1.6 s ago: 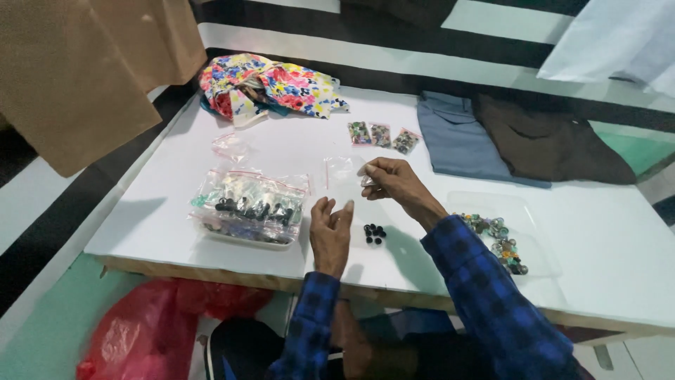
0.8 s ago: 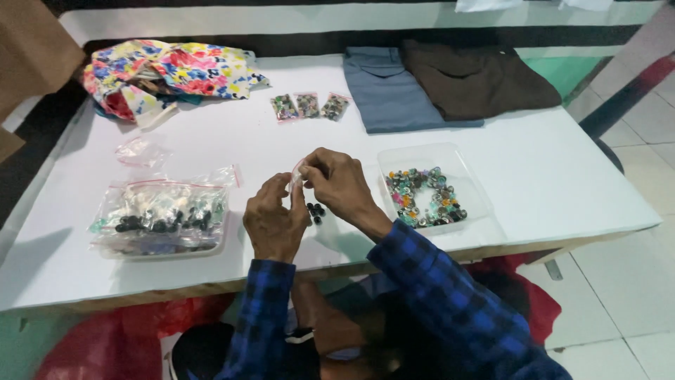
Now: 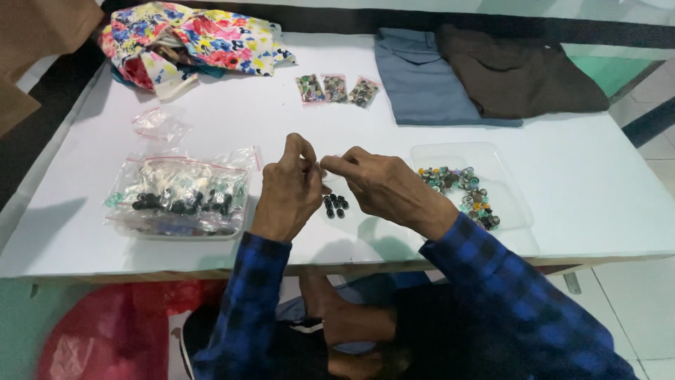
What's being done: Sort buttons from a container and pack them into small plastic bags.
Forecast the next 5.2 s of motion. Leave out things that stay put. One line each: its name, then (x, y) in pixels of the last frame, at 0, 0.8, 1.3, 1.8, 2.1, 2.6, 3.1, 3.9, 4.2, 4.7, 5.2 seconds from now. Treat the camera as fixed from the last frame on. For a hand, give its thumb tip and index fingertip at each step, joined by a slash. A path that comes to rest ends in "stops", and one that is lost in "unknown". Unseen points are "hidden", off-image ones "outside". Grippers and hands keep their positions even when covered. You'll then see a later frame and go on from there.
small clear zip bag: (321, 173) (336, 171) (336, 185) (323, 186) (307, 187) (309, 188) (311, 189) (303, 189) (304, 189) (295, 190) (296, 191)
left hand: (314, 168)/(315, 162) (333, 199)/(339, 182) (328, 199)/(333, 186) (310, 192)/(316, 183) (298, 200)/(300, 174) (299, 195)/(303, 179) (302, 196)/(301, 177) (294, 196)/(295, 173) (301, 196)/(299, 172) (289, 197)/(286, 176) (295, 196)/(291, 171)
right hand: (351, 175)/(330, 163) (354, 177)/(339, 171) (355, 191)/(340, 188) (347, 192)/(329, 173) (344, 204)/(336, 192) (339, 180)/(334, 168) (326, 176)/(319, 165) (332, 181)/(325, 168) (310, 182)/(300, 166) (320, 194)/(312, 188) (300, 179)/(290, 169)

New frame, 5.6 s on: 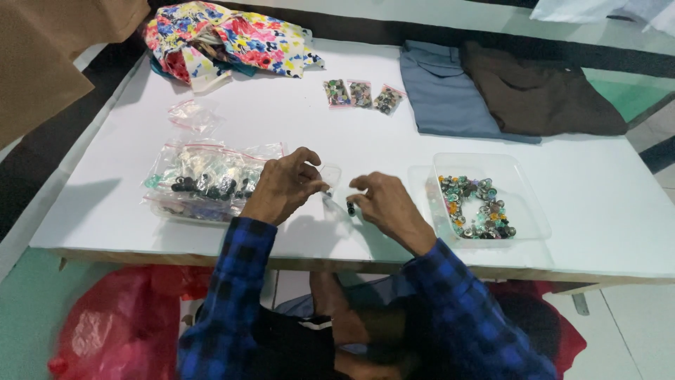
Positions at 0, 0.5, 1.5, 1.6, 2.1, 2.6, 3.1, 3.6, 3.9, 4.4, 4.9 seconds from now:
small clear zip bag: (328, 182) (328, 183) (343, 187) (343, 189) (339, 191) (346, 189) (343, 201) (338, 192) (330, 186) (335, 185) (341, 204)
bunch of black buttons: (350, 208) (360, 188) (340, 199) (339, 201) (335, 204) (342, 202) (339, 215) (335, 207) (337, 198) (344, 191) (338, 217)
left hand: (323, 186)/(322, 163) (322, 189)/(321, 165) (348, 177)/(333, 158) (347, 177)/(340, 170) (338, 171)/(339, 161) (349, 181)/(341, 171) (346, 173)/(344, 177) (332, 164)/(333, 171) (314, 166)/(316, 170) (318, 172)/(311, 162) (333, 179)/(326, 165)
right hand: (355, 196)/(352, 184) (360, 190)/(358, 181) (348, 189)/(357, 151) (350, 188)/(353, 154) (351, 177)/(352, 167) (361, 171)/(362, 167) (354, 179)/(352, 172) (346, 181)/(347, 164) (347, 189)/(359, 154) (353, 187)/(354, 163) (348, 185)/(349, 181)

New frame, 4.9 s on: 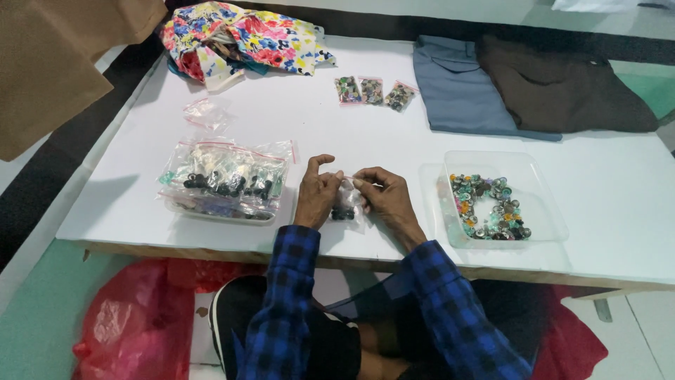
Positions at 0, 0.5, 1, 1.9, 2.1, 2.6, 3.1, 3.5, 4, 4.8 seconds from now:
small clear zip bag: (346, 201) (364, 170) (359, 168) (350, 189) (343, 177) (343, 180) (275, 181) (210, 177) (192, 160) (190, 164)
bunch of black buttons: (343, 213) (355, 180) (360, 170) (352, 193) (346, 179) (346, 178) (277, 180) (211, 177) (194, 163) (192, 164)
left hand: (338, 175)/(333, 161) (354, 177)/(344, 173) (345, 168)/(329, 150) (347, 172)/(342, 178) (336, 164)/(334, 169) (330, 187)/(328, 184) (252, 208)/(251, 204) (184, 202)/(189, 203) (205, 186)/(185, 184) (199, 182)/(191, 171)
right hand: (353, 181)/(354, 178) (383, 162)/(384, 163) (381, 165)/(379, 167) (360, 172)/(359, 170) (347, 182)/(347, 176) (352, 175)/(349, 171) (284, 183)/(293, 152) (215, 152)/(218, 139) (193, 130)/(188, 122) (193, 158)/(187, 145)

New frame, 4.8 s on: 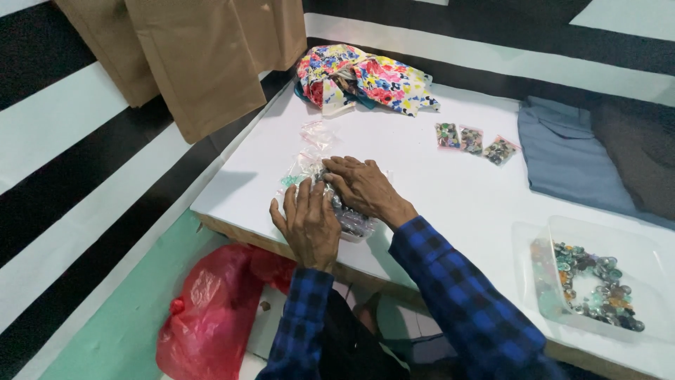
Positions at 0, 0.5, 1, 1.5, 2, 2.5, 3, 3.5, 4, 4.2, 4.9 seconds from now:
left hand: (327, 194)/(322, 184) (327, 193)/(322, 182) (370, 195)/(366, 185) (614, 327)/(618, 297) (615, 329)/(578, 299) (576, 276)/(591, 276) (596, 264)/(609, 263) (587, 262)/(630, 249) (599, 257)/(621, 250) (617, 279)/(630, 263) (617, 273)/(621, 266)
right hand: (328, 174)/(321, 161) (327, 173)/(320, 160) (369, 176)/(368, 166) (614, 278)/(600, 266) (602, 305)/(575, 281) (653, 323)/(623, 288) (637, 304)/(620, 284) (625, 296)/(614, 291) (627, 290)/(609, 289) (648, 277)/(635, 271) (635, 303)/(621, 290)

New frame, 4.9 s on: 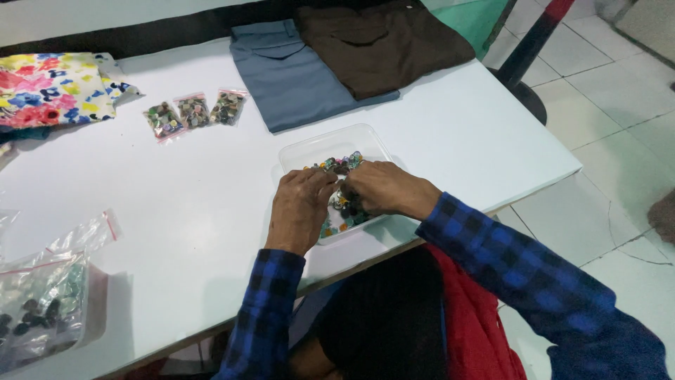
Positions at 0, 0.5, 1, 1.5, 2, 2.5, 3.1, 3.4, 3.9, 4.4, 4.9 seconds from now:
dark round button: hidden hidden (318, 177) (321, 180) (316, 177) (317, 178) (294, 178) (260, 207) (215, 245) stops
dark round button: hidden hidden hidden hidden hidden (329, 177) (301, 177) (268, 205) (228, 241) stops
left hand: (335, 186)/(336, 177) (312, 177)/(310, 168) (318, 184)/(319, 173) (322, 188)/(319, 173) (318, 182)/(314, 174) (318, 183)/(316, 175) (294, 182)/(291, 178) (220, 232)/(212, 229) (215, 255)/(210, 252) (216, 257)/(201, 239) (217, 259)/(205, 239)
right hand: (363, 199)/(353, 193) (330, 208)/(324, 199) (342, 177)/(332, 176) (345, 180)/(327, 162) (333, 219)/(329, 210) (333, 186)/(326, 178) (299, 183)/(287, 170) (216, 236)/(206, 228) (220, 246)/(213, 239) (224, 253)/(213, 228) (221, 256)/(210, 233)

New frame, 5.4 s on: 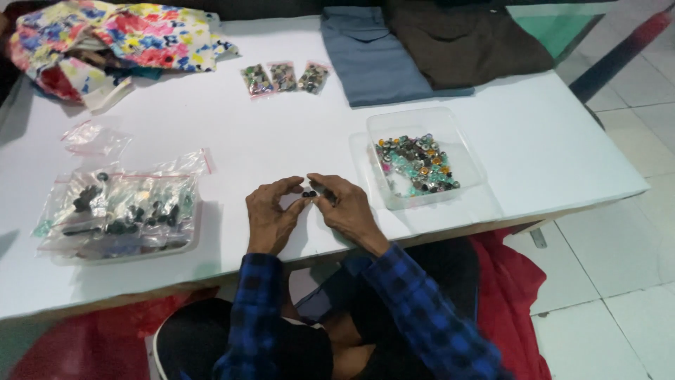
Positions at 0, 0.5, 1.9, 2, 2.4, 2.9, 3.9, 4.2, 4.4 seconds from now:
left hand: (308, 201)/(301, 179) (314, 191)/(308, 178) (406, 164)/(413, 158) (407, 163)/(416, 156) (407, 162)/(413, 155) stops
right hand: (315, 198)/(310, 174) (388, 171)/(384, 165) (419, 161)/(414, 151) (428, 153)/(419, 148) (437, 160)/(414, 156) (445, 169)/(423, 176) (428, 157)/(421, 156) (441, 134)/(431, 129) (441, 137)/(431, 140)

